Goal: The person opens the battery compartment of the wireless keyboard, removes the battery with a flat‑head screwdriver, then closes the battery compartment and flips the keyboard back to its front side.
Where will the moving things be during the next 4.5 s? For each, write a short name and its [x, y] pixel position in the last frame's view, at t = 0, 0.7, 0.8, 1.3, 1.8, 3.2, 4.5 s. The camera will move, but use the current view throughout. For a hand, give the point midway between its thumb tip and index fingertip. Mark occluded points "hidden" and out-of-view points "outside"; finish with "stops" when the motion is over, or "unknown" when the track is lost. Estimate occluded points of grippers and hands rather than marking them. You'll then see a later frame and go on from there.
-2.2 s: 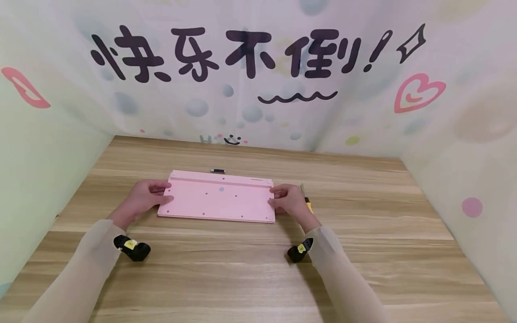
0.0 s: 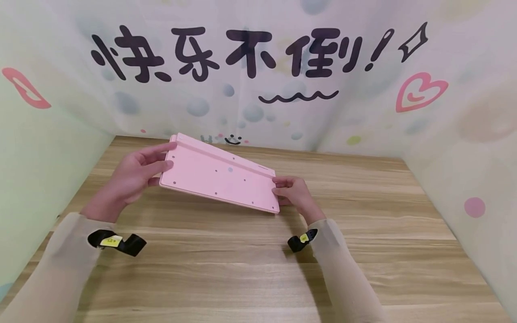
pink wireless keyboard: [224, 175] [221, 168] [221, 167] [222, 168] [224, 167] [231, 150] [247, 157]
left hand: [176, 154] [178, 136] [178, 135] [185, 136] [190, 135] [220, 119] [267, 106]
right hand: [270, 185] [262, 187] [261, 188] [249, 191] [229, 192] [237, 174] [254, 166]

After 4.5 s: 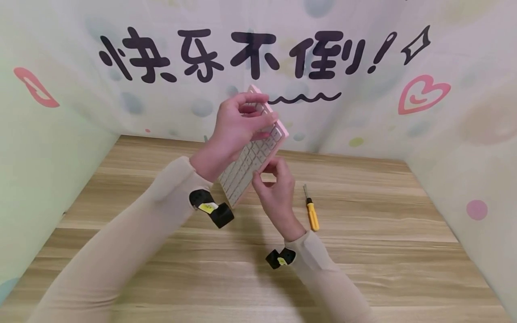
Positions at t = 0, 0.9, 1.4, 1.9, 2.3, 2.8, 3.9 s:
pink wireless keyboard: [250, 157] [262, 153] [261, 149] [264, 145] [267, 149] [269, 149] [258, 162]
left hand: [271, 107] [241, 151] [221, 171] [221, 179] [227, 185] [224, 184] [201, 182]
right hand: [258, 166] [273, 164] [274, 160] [278, 157] [281, 156] [293, 146] [314, 149]

